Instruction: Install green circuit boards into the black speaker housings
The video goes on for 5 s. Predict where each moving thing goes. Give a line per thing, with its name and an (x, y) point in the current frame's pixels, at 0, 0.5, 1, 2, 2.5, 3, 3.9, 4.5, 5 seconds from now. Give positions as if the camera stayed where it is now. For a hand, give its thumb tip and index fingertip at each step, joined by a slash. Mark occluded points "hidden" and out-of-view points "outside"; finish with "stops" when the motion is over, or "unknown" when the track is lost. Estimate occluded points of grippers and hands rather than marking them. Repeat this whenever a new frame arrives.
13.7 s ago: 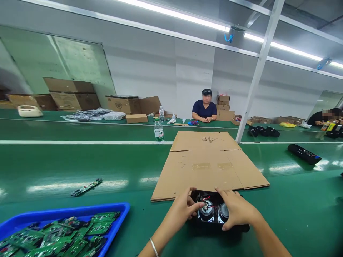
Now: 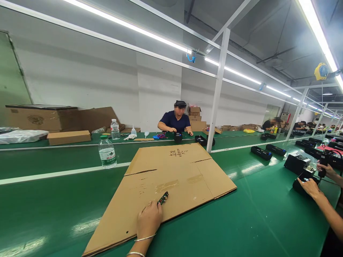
black speaker housing: (178, 137) (178, 137) (178, 137) (170, 157) (183, 186) (181, 187) (180, 244) stops
green circuit board: (163, 198) (163, 199) (166, 196) (165, 197) (159, 195) (164, 185) (117, 240) outside outside
left hand: (157, 204)/(158, 207) (157, 205)/(158, 206) (163, 203)/(161, 200) (155, 207)/(159, 203) (154, 204)/(157, 207) (169, 188)/(168, 189) (115, 243)/(123, 249) outside outside

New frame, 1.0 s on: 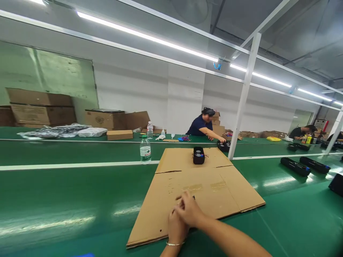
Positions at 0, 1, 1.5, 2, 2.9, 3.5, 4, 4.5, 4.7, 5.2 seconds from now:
black speaker housing: (199, 155) (197, 160) (208, 191) (208, 193) outside stops
green circuit board: (192, 199) (191, 200) (187, 197) (191, 188) (157, 236) outside outside outside outside outside
left hand: (189, 206)/(187, 202) (182, 208)/(186, 205) (183, 205)/(185, 209) (196, 191)/(194, 193) (156, 239)/(160, 246) outside outside outside outside outside
right hand: (174, 206)/(176, 200) (196, 170)/(198, 167) (233, 200)/(234, 193) (233, 208)/(235, 200) (239, 200)/(239, 194) outside outside outside outside outside

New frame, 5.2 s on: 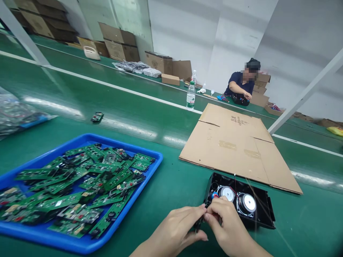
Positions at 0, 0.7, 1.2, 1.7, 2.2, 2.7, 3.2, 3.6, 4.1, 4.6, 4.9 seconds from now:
green circuit board: (202, 216) (197, 220) (227, 192) (224, 192) (227, 195) (229, 194) (224, 190) stops
left hand: (208, 242)/(211, 212) (204, 209)/(201, 213) (229, 190)/(227, 189) (227, 191)/(227, 188) (227, 192)/(231, 195) (228, 191)/(233, 196) (225, 191)/(225, 189) (225, 195)/(228, 193) (226, 194)/(226, 193) (227, 191)/(228, 188) (227, 191)/(229, 187)
right hand: (206, 214)/(212, 226) (243, 195)/(237, 198) (232, 190)/(230, 189) (229, 193)/(227, 200) (228, 195)/(228, 197) (230, 194)/(229, 196) (237, 193)/(235, 191) (238, 191)/(234, 192) (239, 188)/(236, 189) (235, 193)/(232, 196) (233, 195)/(230, 200)

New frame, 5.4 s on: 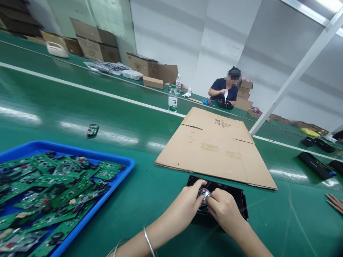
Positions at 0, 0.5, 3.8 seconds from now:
left hand: (202, 194)/(208, 185) (202, 196)/(209, 199) (196, 157)/(196, 152)
right hand: (210, 198)/(209, 208) (209, 199)/(206, 195) (232, 179)/(236, 170)

